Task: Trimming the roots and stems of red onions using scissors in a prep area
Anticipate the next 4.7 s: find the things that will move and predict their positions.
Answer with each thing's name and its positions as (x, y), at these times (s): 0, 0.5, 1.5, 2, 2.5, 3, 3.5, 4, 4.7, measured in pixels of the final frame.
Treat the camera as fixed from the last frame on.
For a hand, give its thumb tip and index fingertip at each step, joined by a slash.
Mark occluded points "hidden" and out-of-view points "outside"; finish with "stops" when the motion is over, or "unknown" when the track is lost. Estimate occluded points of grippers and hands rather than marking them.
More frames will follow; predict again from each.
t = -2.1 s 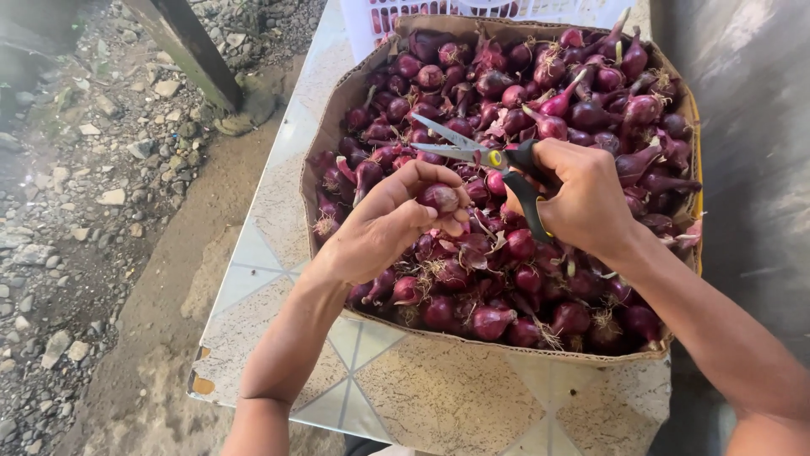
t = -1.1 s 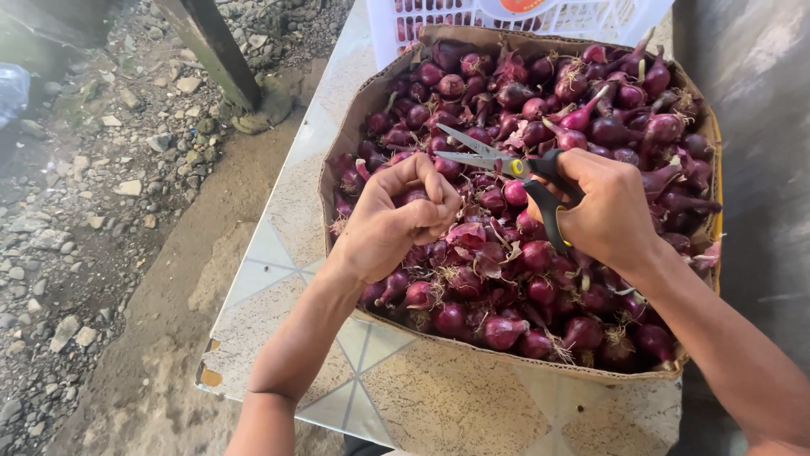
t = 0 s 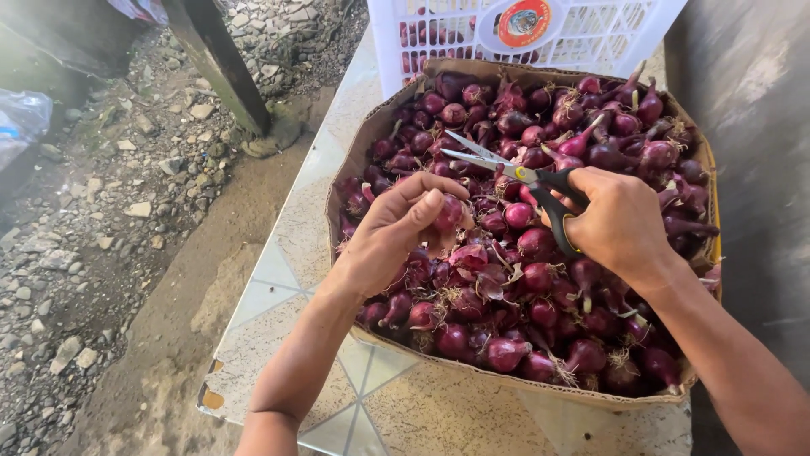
black-handled scissors: (521, 174) (524, 171) (548, 150) (557, 141) (560, 138) (564, 128) (563, 126) (559, 128) (552, 147)
red onion: (445, 210) (437, 197) (420, 160) outside hidden hidden hidden hidden hidden
red onion: hidden hidden hidden hidden hidden hidden hidden (437, 91) (405, 217)
left hand: (439, 198)/(462, 199) (442, 207)/(461, 178) (429, 172)/(438, 150) outside outside outside (456, 131)/(454, 113) (441, 96)/(452, 89) (405, 174)/(430, 220)
right hand: (529, 199)/(572, 213) (541, 201)/(563, 200) (572, 192)/(572, 188) (572, 182)/(584, 171) (570, 176)/(583, 172) (571, 171)/(582, 158) (570, 167)/(588, 168) (573, 169)/(587, 166) (563, 176)/(577, 178)

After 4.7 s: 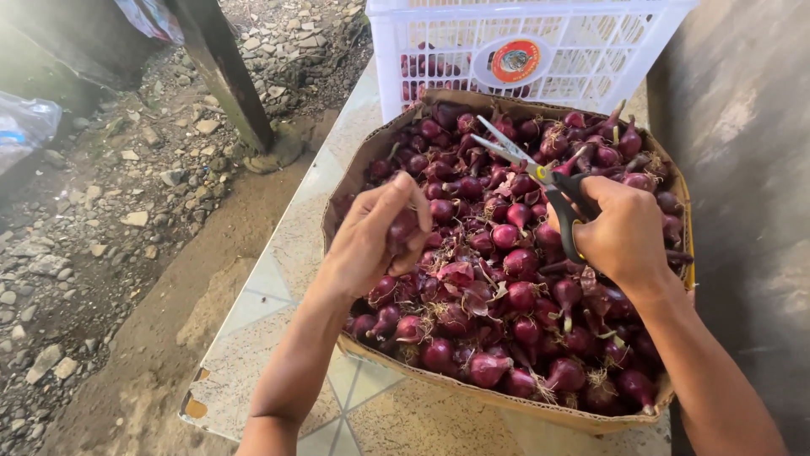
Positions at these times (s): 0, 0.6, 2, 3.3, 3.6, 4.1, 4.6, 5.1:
black-handled scissors: (540, 172) (518, 205) (515, 214) (514, 213) (527, 204) (514, 206) (510, 213) (512, 212)
red onion: (402, 225) (418, 203) (435, 221) (428, 219) (426, 204) (432, 199) (429, 208) (432, 213)
left hand: (404, 187)/(425, 230) (424, 223)/(425, 187) (441, 251)/(457, 206) (445, 236)/(448, 206) (439, 227)/(433, 197) (436, 218)/(448, 172) (441, 232)/(444, 193) (452, 238)/(449, 197)
right hand: (550, 199)/(563, 202) (545, 219)/(570, 229) (545, 217)/(564, 223) (553, 212)/(574, 230) (542, 212)/(572, 222) (518, 224)/(557, 224) (519, 227)/(564, 231) (555, 219)/(564, 226)

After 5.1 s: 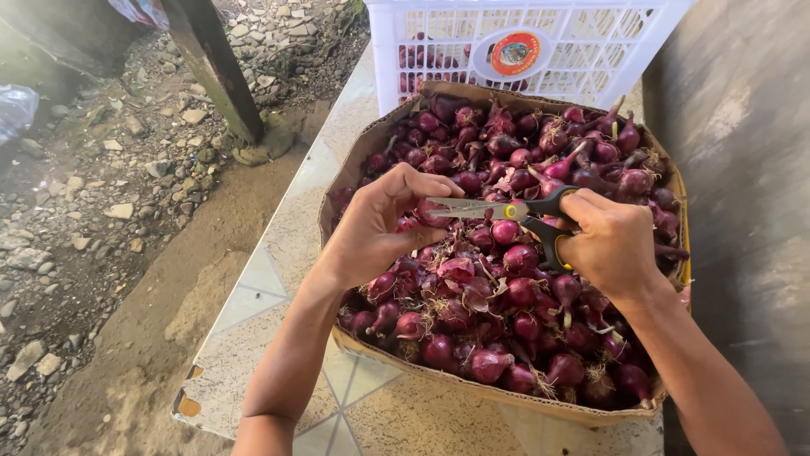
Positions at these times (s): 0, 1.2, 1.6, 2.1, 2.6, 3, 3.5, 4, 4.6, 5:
black-handled scissors: (513, 210) (514, 211) (512, 210) (512, 212) (511, 212) (525, 196) (510, 211) (516, 205) (513, 207) (527, 199)
red onion: (435, 212) (438, 212) (437, 210) (439, 207) (437, 208) (437, 203) (430, 203) (424, 200) (424, 200) (417, 193)
left hand: (455, 238)/(452, 196) (456, 240)/(453, 199) (458, 241)/(456, 188) (462, 234)/(462, 186) (464, 233)/(462, 187) (462, 234)/(452, 181) (456, 227)/(447, 175) (453, 221)/(434, 177) (455, 221)/(438, 178) (449, 211)/(433, 172)
right hand: (555, 218)/(564, 225) (557, 225)/(569, 235) (543, 230)/(549, 230) (525, 234)/(546, 228) (531, 235)/(545, 229) (535, 218)/(552, 218) (540, 227)/(551, 232) (544, 225)/(556, 229) (550, 224)/(561, 227) (531, 217)/(567, 225)

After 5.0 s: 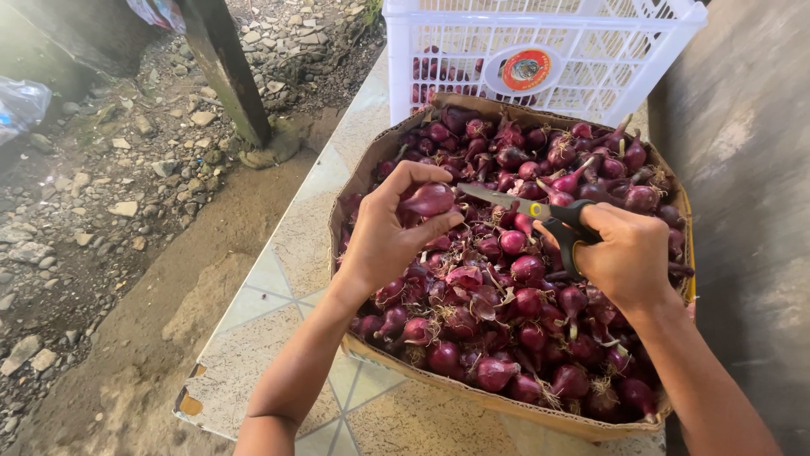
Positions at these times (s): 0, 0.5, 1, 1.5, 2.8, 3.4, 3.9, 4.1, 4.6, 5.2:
black-handled scissors: (535, 210) (523, 217) (524, 217) (529, 219) (523, 225) (523, 224) (512, 233) (512, 233) (511, 230) (529, 211)
red onion: (430, 200) (436, 201) (440, 207) (441, 213) (440, 218) (439, 217) (448, 229) (447, 229) (446, 227) (442, 213)
left hand: (462, 219)/(447, 180) (455, 223)/(449, 179) (461, 225)/(447, 178) (460, 229)/(447, 187) (466, 240)/(464, 198) (461, 237)/(462, 192) (470, 246)/(477, 210) (471, 245)/(476, 210) (467, 245)/(468, 211) (457, 237)/(451, 205)
right hand: (539, 228)/(575, 236) (522, 247)/(567, 242) (536, 231)/(578, 243) (538, 231)/(576, 234) (526, 241)/(577, 248) (525, 242)/(577, 248) (507, 268)/(552, 246) (508, 265)/(550, 245) (537, 242)/(552, 248) (526, 251)/(568, 245)

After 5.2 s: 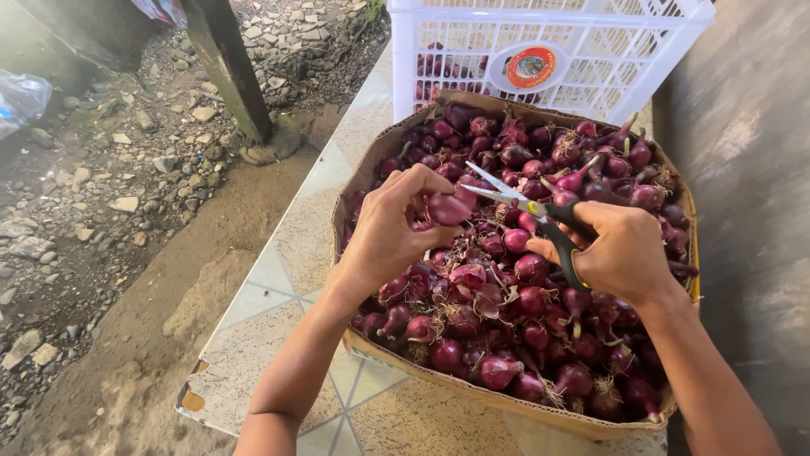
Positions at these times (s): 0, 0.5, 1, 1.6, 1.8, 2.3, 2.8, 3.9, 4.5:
black-handled scissors: (533, 208) (523, 222) (519, 221) (523, 222) (524, 217) (528, 215) (527, 216) (530, 220) (536, 222)
red onion: (447, 209) (434, 195) (437, 196) (440, 198) (441, 194) (444, 200) stops
left hand: (461, 232)/(455, 200) (451, 201)/(433, 180) (455, 204)/(435, 181) (459, 207)/(439, 183) (454, 213)/(438, 178) (453, 217)/(446, 184) (461, 222)/(446, 177) (461, 238)/(456, 188) (459, 245)/(444, 194)
right hand: (529, 248)/(571, 242) (523, 271)/(544, 263) (523, 262)/(550, 261) (521, 255)/(555, 256) (533, 245)/(561, 246) (550, 235)/(562, 236) (541, 238)/(556, 231) (521, 246)/(574, 241) (531, 240)/(577, 239)

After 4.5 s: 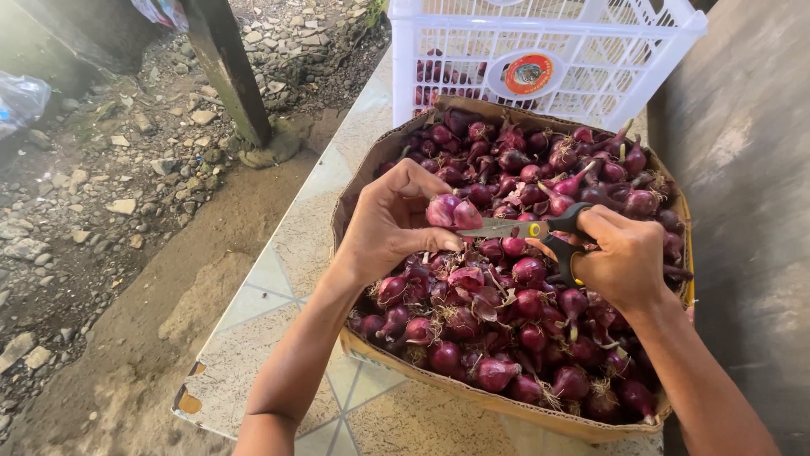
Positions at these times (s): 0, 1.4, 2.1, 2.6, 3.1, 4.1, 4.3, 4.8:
black-handled scissors: (535, 228) (541, 222) (536, 221) (537, 222) (546, 208) (576, 183) stops
red onion: (447, 212) (451, 209) (444, 200) (452, 207) (451, 201) (435, 77) hidden hidden
left hand: (460, 250)/(445, 199) (453, 236)/(452, 188) (427, 217)/(452, 167) (443, 233)/(459, 181) (451, 234)/(448, 193) (450, 95)/(448, 52) (484, 27)/(480, 35) (441, 115)/(470, 108)
right hand: (530, 246)/(576, 245) (548, 227)/(583, 240) (524, 251)/(571, 245) (533, 241)/(567, 239) (528, 247)/(554, 221) (550, 217)/(582, 203) (554, 215)/(590, 210) (555, 215)/(590, 213)

